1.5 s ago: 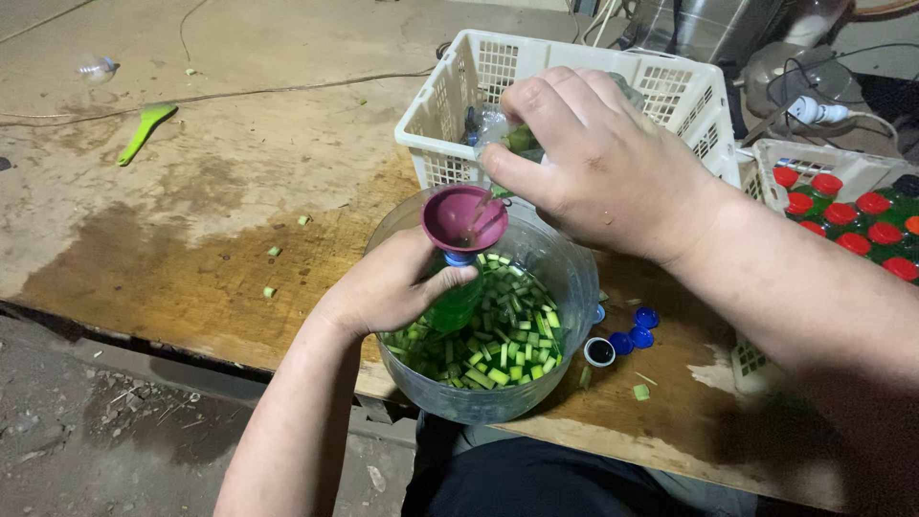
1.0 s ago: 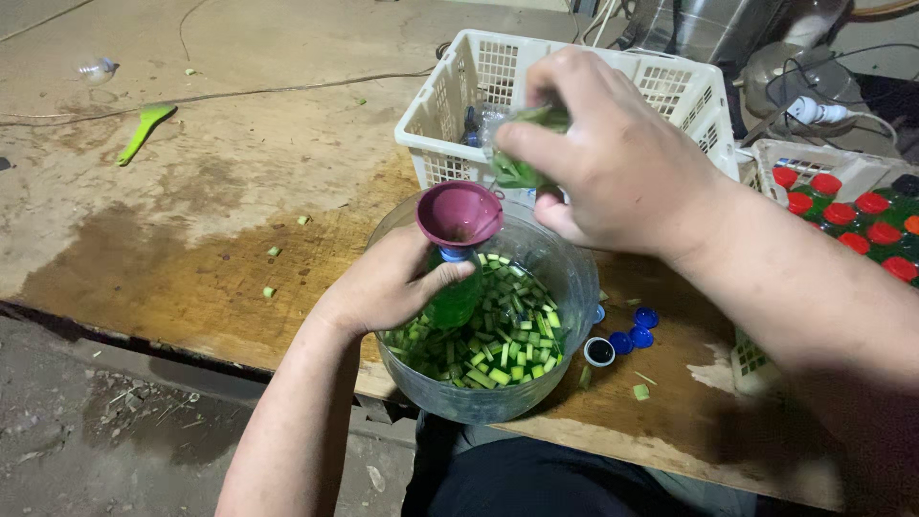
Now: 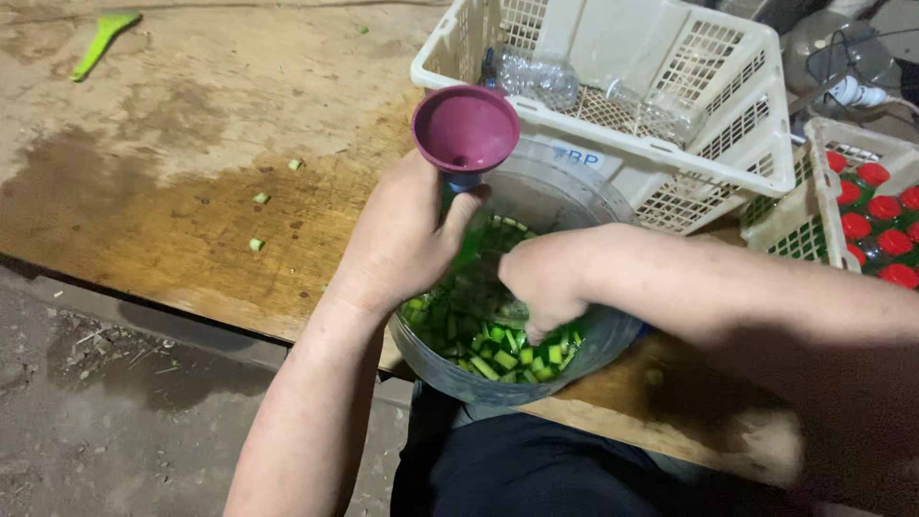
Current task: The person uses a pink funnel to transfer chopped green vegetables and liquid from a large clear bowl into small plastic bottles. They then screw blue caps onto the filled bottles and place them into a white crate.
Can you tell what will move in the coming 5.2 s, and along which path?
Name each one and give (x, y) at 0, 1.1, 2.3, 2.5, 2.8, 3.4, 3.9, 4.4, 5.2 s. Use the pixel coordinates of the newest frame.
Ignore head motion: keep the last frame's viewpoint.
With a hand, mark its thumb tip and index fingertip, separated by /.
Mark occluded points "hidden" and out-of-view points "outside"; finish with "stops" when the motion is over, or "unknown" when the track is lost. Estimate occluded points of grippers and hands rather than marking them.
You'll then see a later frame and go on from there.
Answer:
small plastic bottle with blue neck: (462, 230) (468, 239) (486, 268) (486, 270) (490, 266) (491, 266) (492, 269) (489, 260) (496, 272)
pink funnel: (465, 132) (475, 138) (502, 177) (510, 179) (511, 176) (501, 168) (495, 170) (485, 161) (504, 182)
clear plastic scoop cup: (495, 292) (582, 219) (566, 101) (568, 94) (564, 88) (583, 185) (553, 221) (561, 213) (643, 138)
left hand: (478, 195)/(473, 151) (483, 204)/(477, 149) (513, 242)/(515, 191) (515, 240)/(522, 191) (518, 241)/(525, 192) (515, 235)/(517, 185) (511, 239)/(513, 187) (500, 230)/(503, 180) (516, 247)/(520, 200)
right hand: (542, 341)/(543, 299) (586, 286)/(530, 192) (615, 105)/(581, 10) (613, 93)/outside (614, 92)/outside (561, 228)/(599, 136) (546, 275)/(563, 177) (544, 265)/(566, 167) (592, 184)/(665, 75)

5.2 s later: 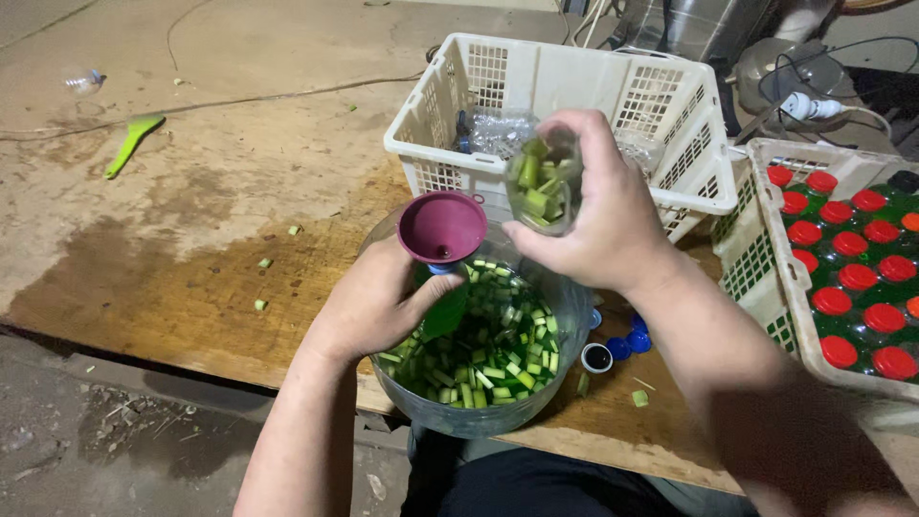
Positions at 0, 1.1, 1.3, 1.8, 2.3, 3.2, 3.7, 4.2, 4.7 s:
clear plastic scoop cup: (544, 184) (487, 178) (489, 176) (499, 174) (510, 168) (505, 239) (513, 227) (500, 165) (481, 169)
right hand: (514, 224)/(548, 135) (487, 158)/(455, 117) (482, 163)/(463, 117) (470, 203)/(487, 113) (488, 206)/(517, 107) (489, 284)/(514, 199) (496, 269)/(517, 190) (486, 205)/(508, 106) (506, 156)/(473, 107)

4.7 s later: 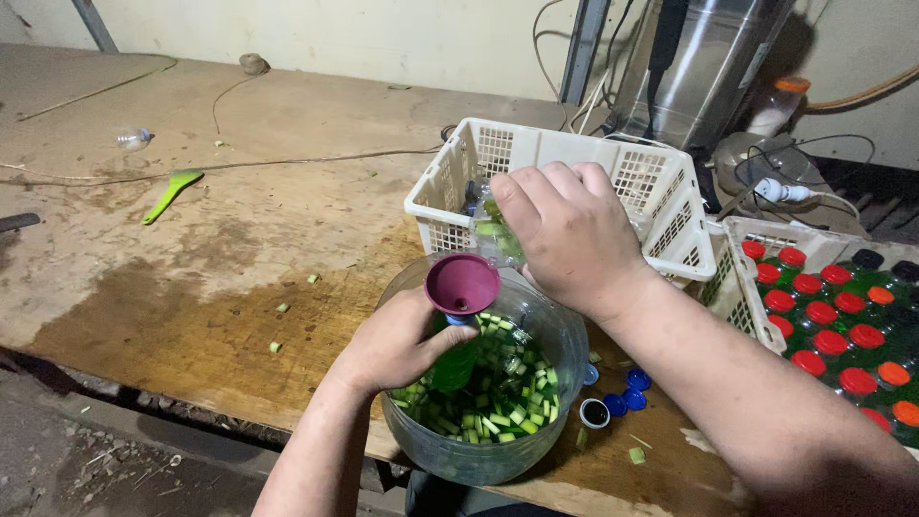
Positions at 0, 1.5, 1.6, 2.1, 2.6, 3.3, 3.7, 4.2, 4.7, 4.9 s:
small plastic bottle with blue neck: (452, 360) (448, 339) (447, 338) (453, 355) (452, 358) (452, 354) (446, 334) (450, 341) stops
pink funnel: (462, 286) (435, 259) (434, 258) (460, 279) (462, 283) (460, 280) (435, 259) (439, 265) (440, 264) (448, 269)
clear plastic scoop cup: (501, 230) (516, 290) (512, 302) (520, 222) (497, 228) (492, 231) (514, 292) (501, 335) (509, 321) (541, 276)
left hand: (474, 335)/(477, 295) (454, 308)/(448, 282) (454, 308)/(449, 287) (474, 331)/(476, 291) (476, 333)/(474, 294) (473, 331)/(475, 289) (453, 309)/(447, 295) (460, 316)/(457, 286) (459, 318)/(456, 286) (464, 322)/(465, 283)
right hand: (522, 220)/(497, 181) (503, 345)/(503, 252) (506, 356)/(502, 266) (516, 232)/(530, 180) (520, 208)/(501, 180) (516, 216)/(497, 182) (491, 336)/(513, 260) (501, 390)/(507, 311) (499, 356)/(515, 292) (511, 298)/(547, 235)

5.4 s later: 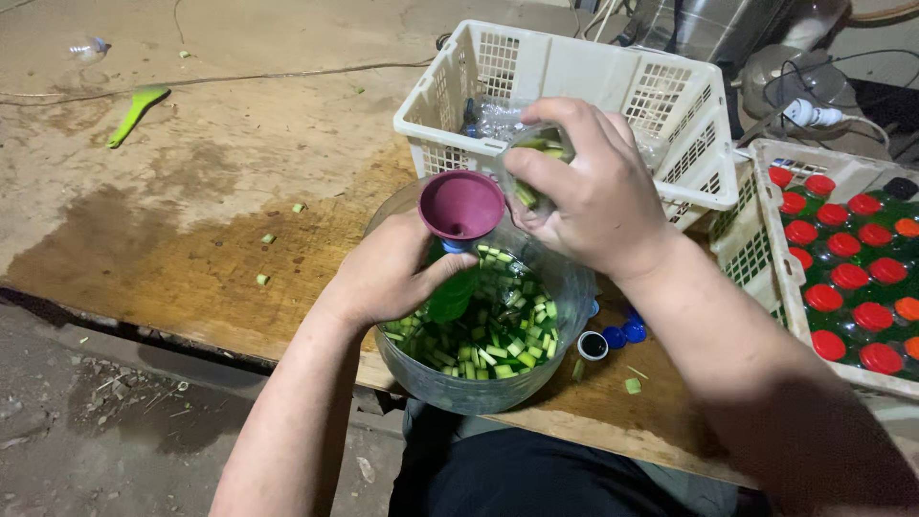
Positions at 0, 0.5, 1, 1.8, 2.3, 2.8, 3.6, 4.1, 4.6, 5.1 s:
small plastic bottle with blue neck: (451, 287) (450, 292) (448, 292) (450, 290) (445, 278) (448, 281) (456, 249) (531, 209) (726, 325) (698, 384)
pink funnel: (461, 207) (469, 211) (467, 209) (465, 205) (448, 190) (453, 196) (514, 277) stops
clear plastic scoop cup: (538, 175) (501, 136) (509, 118) (500, 129) (524, 282) (495, 328) stops
left hand: (475, 263)/(474, 217) (479, 265)/(478, 220) (476, 265)/(480, 219) (475, 265)/(477, 216) (464, 251)/(463, 208) (464, 255)/(465, 206) (462, 239)/(456, 201) (538, 182)/(526, 148) (762, 322)/(739, 272) (744, 392)/(723, 334)
right hand: (512, 202)/(514, 165) (495, 157)/(496, 152) (493, 149)/(505, 141) (506, 133)/(501, 130) (531, 333)/(508, 283) (471, 252)/(505, 186) (507, 231)/(509, 209) (649, 237)/(660, 218) (589, 326)/(586, 311) (651, 318)/(660, 311)

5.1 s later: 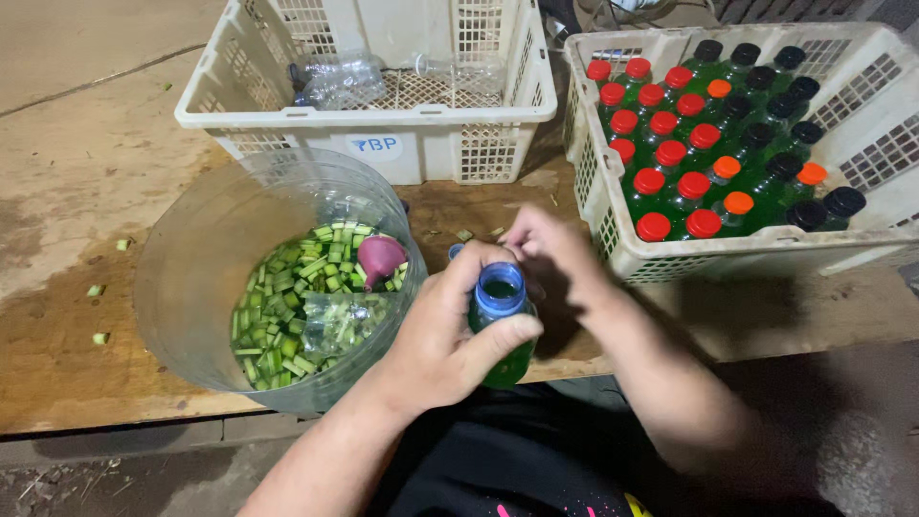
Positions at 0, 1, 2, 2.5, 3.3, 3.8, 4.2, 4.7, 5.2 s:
small plastic bottle with blue neck: (503, 330) (494, 323) (497, 327) (489, 309) (497, 310) (504, 322) (505, 342) (473, 360) (422, 391)
black bottle cap: hidden (515, 283) (539, 216) (528, 276) hidden hidden hidden hidden hidden
dark blue bottle cap: (502, 270) (502, 270) (502, 270) (502, 270) (529, 231) (508, 303) (510, 310) (523, 266) (523, 262)
left hand: (542, 325)/(518, 271) (538, 321)/(520, 274) (537, 326)/(521, 289) (529, 308)/(512, 287) (531, 308)/(517, 290) (532, 329)/(537, 283) (536, 337)/(538, 311) (504, 369)/(492, 348) (453, 407)/(450, 382)
right hand: (504, 261)/(513, 251) (534, 307)/(547, 295) (551, 242)/(547, 211) (520, 289)/(516, 263) (522, 250)/(516, 219) (527, 322)/(522, 300) (534, 326)/(523, 310) (518, 273)/(511, 251) (468, 270)/(461, 243)

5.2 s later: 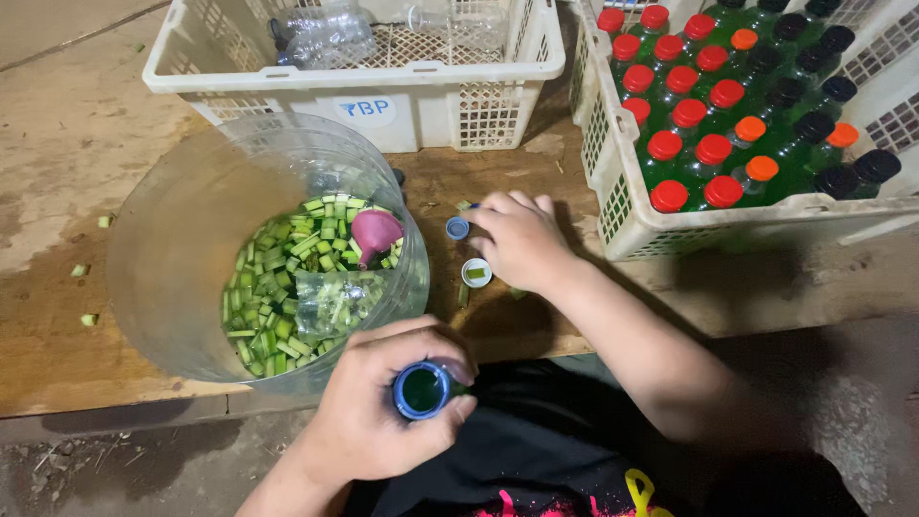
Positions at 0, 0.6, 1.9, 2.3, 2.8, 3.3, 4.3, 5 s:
small plastic bottle with blue neck: (427, 388) (481, 329) (535, 315) (561, 298) (613, 277) (704, 227) outside outside
light blue bottle cap: (457, 227) (480, 245) (582, 318) (689, 271) (836, 194) outside hidden outside
left hand: (461, 406)/(457, 378) (518, 345)/(508, 324) (568, 325)/(553, 247) (595, 341)/(601, 260) (643, 326)/(647, 257) (748, 270)/(750, 205) outside outside
right hand: (473, 248)/(465, 219) (499, 250)/(492, 222) (557, 325)/(533, 272) (599, 305)/(562, 255) (618, 283)/(661, 229) (695, 209)/(730, 190) outside outside

